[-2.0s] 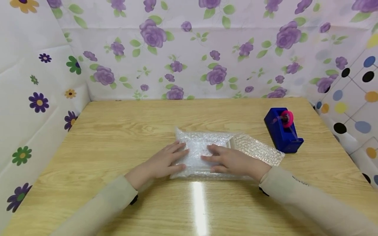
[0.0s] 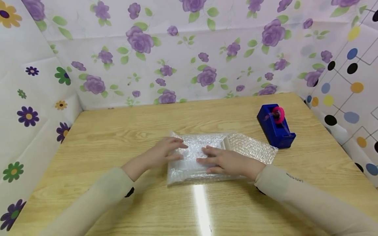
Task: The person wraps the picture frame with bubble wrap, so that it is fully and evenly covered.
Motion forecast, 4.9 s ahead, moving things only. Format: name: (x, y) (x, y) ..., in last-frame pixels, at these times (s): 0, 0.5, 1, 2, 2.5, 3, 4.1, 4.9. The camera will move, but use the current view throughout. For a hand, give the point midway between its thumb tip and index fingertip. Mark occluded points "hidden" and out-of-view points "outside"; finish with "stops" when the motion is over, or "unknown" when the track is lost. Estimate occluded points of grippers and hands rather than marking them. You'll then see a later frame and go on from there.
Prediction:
clear bubble wrap sheet: (216, 157) (217, 157) (216, 156) (217, 156) (218, 155) (216, 155) (211, 154) (202, 155)
left hand: (183, 151) (188, 162) stops

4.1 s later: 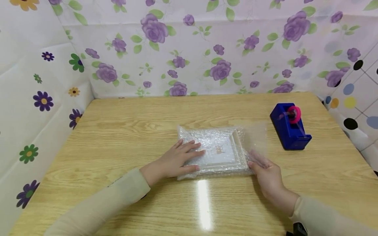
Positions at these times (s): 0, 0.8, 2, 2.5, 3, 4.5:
clear bubble wrap sheet: (221, 151) (212, 151) stops
right hand: (247, 155) (240, 157) (231, 162) (229, 162) (229, 162) (219, 156)

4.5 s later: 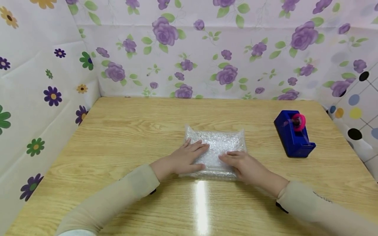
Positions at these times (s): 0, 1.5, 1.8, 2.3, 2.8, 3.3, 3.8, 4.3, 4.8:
right hand: (223, 159) (220, 163) (221, 163) (223, 158) (223, 158) (224, 161) (231, 166) (228, 164) (232, 163)

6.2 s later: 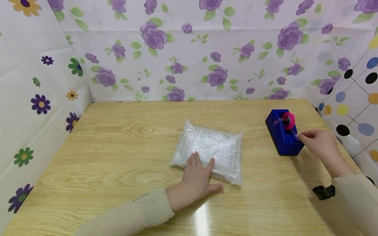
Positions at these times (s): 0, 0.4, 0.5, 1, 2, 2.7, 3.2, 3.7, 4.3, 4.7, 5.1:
clear bubble wrap sheet: (209, 151) (209, 152) (209, 152) (208, 145) (206, 139) stops
white picture frame: (209, 152) (210, 153) (210, 153) (209, 146) (207, 140) stops
strip of clear tape: hidden hidden hidden hidden hidden hidden hidden (299, 141) (303, 147) stops
left hand: (215, 170) (210, 165) (210, 165) (212, 155) (209, 148) stops
right hand: (293, 134) (291, 136) (291, 136) (290, 136) (290, 135) (287, 134) (292, 140) (296, 147) (300, 153) (301, 156) (299, 153)

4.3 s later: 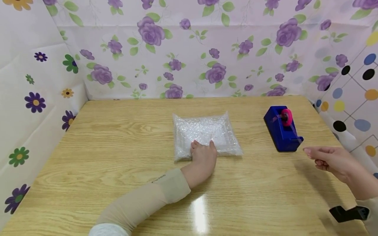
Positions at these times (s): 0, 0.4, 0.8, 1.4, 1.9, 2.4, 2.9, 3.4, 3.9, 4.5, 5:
strip of clear tape: (301, 144) (302, 147) (299, 146) (297, 143) (296, 143) (296, 143) (295, 143) (294, 145) (290, 149) (276, 148) (271, 141)
right hand: (298, 150) (299, 153) (297, 150) (292, 141) (291, 141) (291, 142) (289, 142) (288, 145) (286, 145) (270, 147) (264, 144)

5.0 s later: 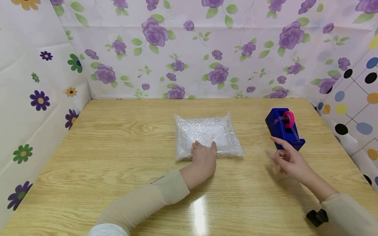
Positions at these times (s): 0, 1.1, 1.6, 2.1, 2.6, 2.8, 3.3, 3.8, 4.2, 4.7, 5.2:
strip of clear tape: (273, 142) (230, 138) (237, 144) (245, 151) (244, 144) (238, 142) (217, 141) (210, 141) (206, 142) (204, 143) (202, 143)
left hand: (211, 148) (209, 152) (208, 153) stops
right hand: (266, 145) (232, 137) (236, 142) (242, 149) (241, 144) (235, 141) (215, 139) (208, 139) (204, 140) (203, 142) (203, 143)

